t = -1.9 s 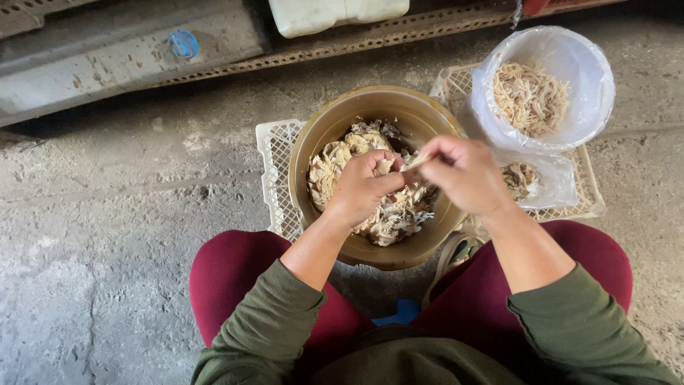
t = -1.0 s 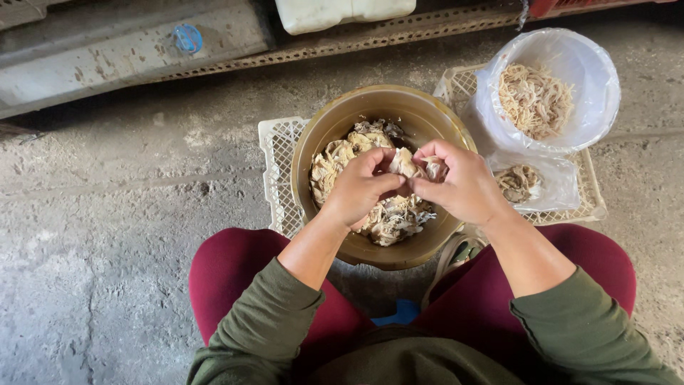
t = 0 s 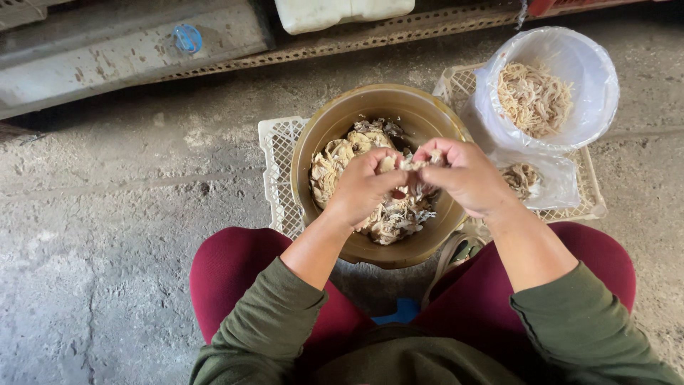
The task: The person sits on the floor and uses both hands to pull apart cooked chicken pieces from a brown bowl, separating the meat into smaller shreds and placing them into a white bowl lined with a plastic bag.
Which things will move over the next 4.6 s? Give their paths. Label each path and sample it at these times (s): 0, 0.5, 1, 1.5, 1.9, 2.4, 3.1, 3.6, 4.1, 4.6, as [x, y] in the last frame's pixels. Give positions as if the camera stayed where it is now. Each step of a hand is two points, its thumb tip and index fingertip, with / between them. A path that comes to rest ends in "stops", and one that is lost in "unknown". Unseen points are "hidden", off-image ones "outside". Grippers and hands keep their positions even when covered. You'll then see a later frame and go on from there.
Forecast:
left hand: [407, 175]/[405, 165] [408, 175]/[409, 170] [411, 176]/[411, 166] [407, 172]/[403, 158] [408, 167]/[405, 156] [408, 166]/[408, 161] [404, 165]/[407, 165] [402, 160]/[406, 162] [400, 162]/[406, 162] [401, 166]/[398, 151]
right hand: [420, 174]/[414, 162] [423, 173]/[418, 159] [417, 168]/[417, 156] [422, 167]/[417, 151] [432, 146]/[433, 133] [420, 171]/[419, 160] [422, 169]/[421, 162] [414, 167]/[413, 161] [416, 172]/[414, 159] [410, 176]/[413, 168]

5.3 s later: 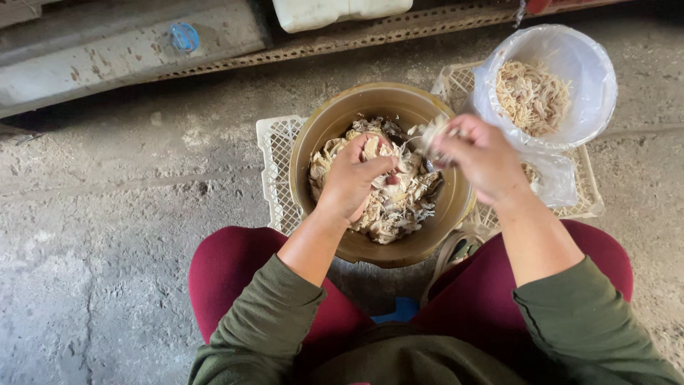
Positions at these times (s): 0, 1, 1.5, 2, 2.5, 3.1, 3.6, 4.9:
cooked chicken piece: [376, 150] [390, 156] [387, 158] [393, 157] [391, 156] [376, 143] [398, 147] [401, 150]
left hand: [394, 160]/[390, 142] [407, 164]/[410, 154] [407, 173]/[402, 156] [399, 171]/[406, 165] [411, 171]/[404, 156] [379, 153]/[390, 129] [400, 159]/[394, 139] [403, 159]/[406, 153]
right hand: [433, 140]/[431, 135] [412, 154]/[412, 158] [421, 148]/[420, 150] [402, 170]/[405, 148] [410, 168]/[408, 157] [588, 64]/[594, 47] [418, 167]/[414, 150] [422, 160]/[419, 149]

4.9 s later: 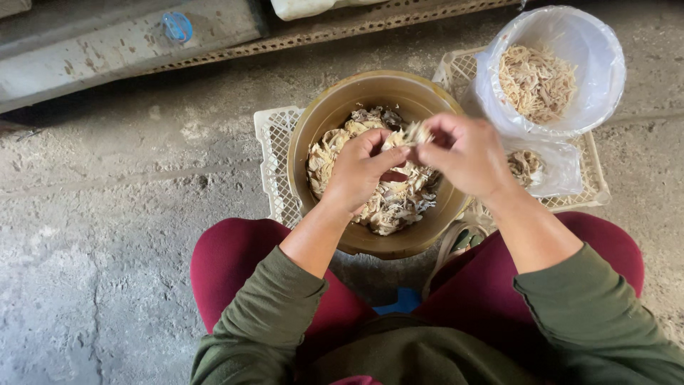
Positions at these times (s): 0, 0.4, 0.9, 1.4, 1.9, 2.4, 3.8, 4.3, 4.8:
right hand: [424, 151]/[421, 140] [420, 151]/[419, 139] [435, 134]/[431, 134] [446, 117]/[444, 115] [424, 153]/[423, 150] [425, 151]/[422, 147] [416, 161]/[413, 145] [426, 147]/[428, 141] [429, 145]/[427, 138]

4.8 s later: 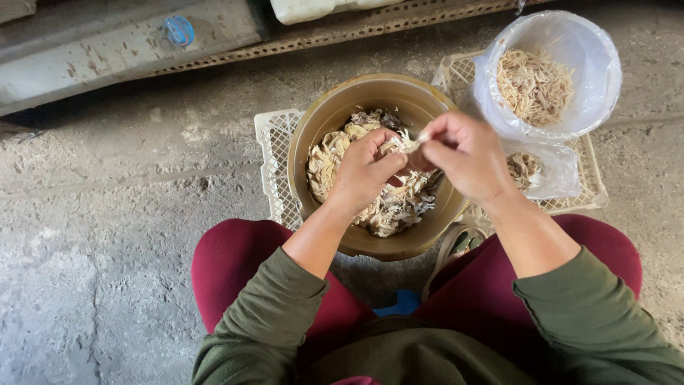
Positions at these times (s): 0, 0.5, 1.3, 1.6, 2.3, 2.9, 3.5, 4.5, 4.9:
cooked chicken piece: [398, 144] [402, 147] [404, 143] [381, 139] [389, 145] [390, 146] [392, 148] [406, 145] [411, 146]
left hand: [403, 156]/[406, 144] [403, 159]/[407, 147] [400, 155]/[402, 146] [396, 152]/[396, 140] [411, 155]/[406, 146] [401, 156]/[397, 146] [386, 153]/[404, 143] [405, 154]/[405, 150] [406, 153]/[410, 149]
right hand: [428, 146]/[425, 140] [423, 161]/[420, 152] [414, 162]/[416, 137] [426, 142]/[423, 127] [421, 155]/[419, 148] [413, 160]/[413, 145] [424, 143]/[425, 132] [438, 122]/[436, 116] [417, 160]/[418, 145]

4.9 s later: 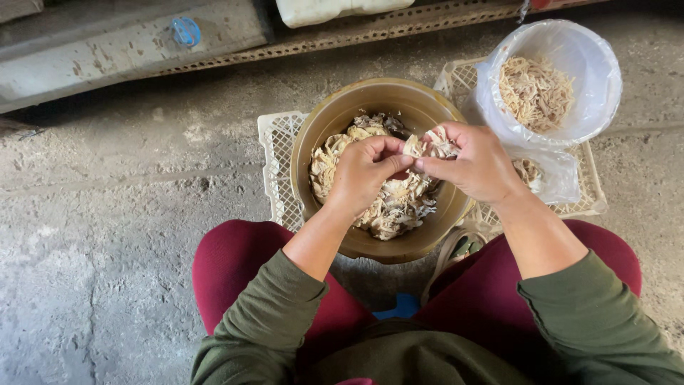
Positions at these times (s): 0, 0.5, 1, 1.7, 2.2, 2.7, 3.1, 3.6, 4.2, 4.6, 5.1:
cooked chicken piece: [413, 149] [416, 151] [408, 150] [409, 153] [414, 150] [414, 154] [422, 155] [428, 155] [425, 161] [433, 171] hidden
left hand: [408, 156]/[411, 152] [411, 159]/[413, 149] [409, 160]/[411, 151] [406, 164]/[407, 153] [409, 161]/[411, 154] [407, 163]/[410, 161] [412, 164]/[414, 160] [412, 163]/[412, 162] [412, 174]/[413, 170] [425, 183]/[426, 178] [380, 162]/[380, 160]
right hand: [419, 162]/[419, 148] [444, 134]/[443, 130] [426, 159]/[427, 148] [424, 162]/[419, 158] [432, 153]/[425, 148] [480, 133]/[483, 132] [420, 168]/[423, 160] [456, 147]/[450, 142] [426, 166]/[429, 159] [440, 160]/[432, 164] [552, 132]/[548, 131]

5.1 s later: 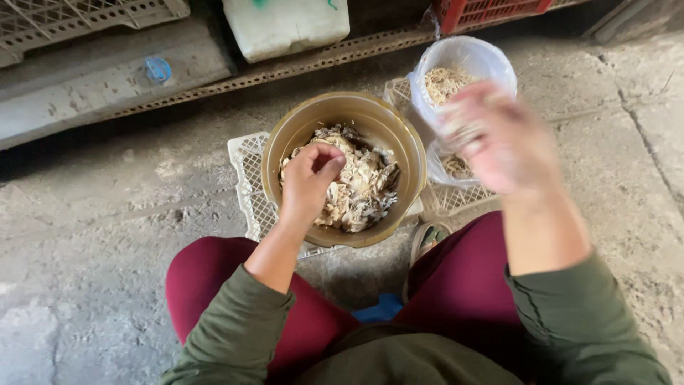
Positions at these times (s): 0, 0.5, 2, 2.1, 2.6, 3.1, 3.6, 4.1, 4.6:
left hand: [343, 158]/[342, 157] [336, 169]/[337, 170] [320, 181]/[323, 181] [324, 175]/[326, 175] [349, 158]/[354, 149] [355, 157]/[367, 142] [359, 173]/[355, 161] [367, 166]/[363, 153] [379, 164]/[379, 157]
right hand: [465, 111]/[463, 111] [513, 62]/[520, 55] [327, 220]/[326, 211] [334, 223]/[324, 216] [371, 177]/[366, 149] [374, 175]/[371, 143] [374, 170]/[369, 153] [379, 165]/[377, 147] [388, 163]/[388, 153]

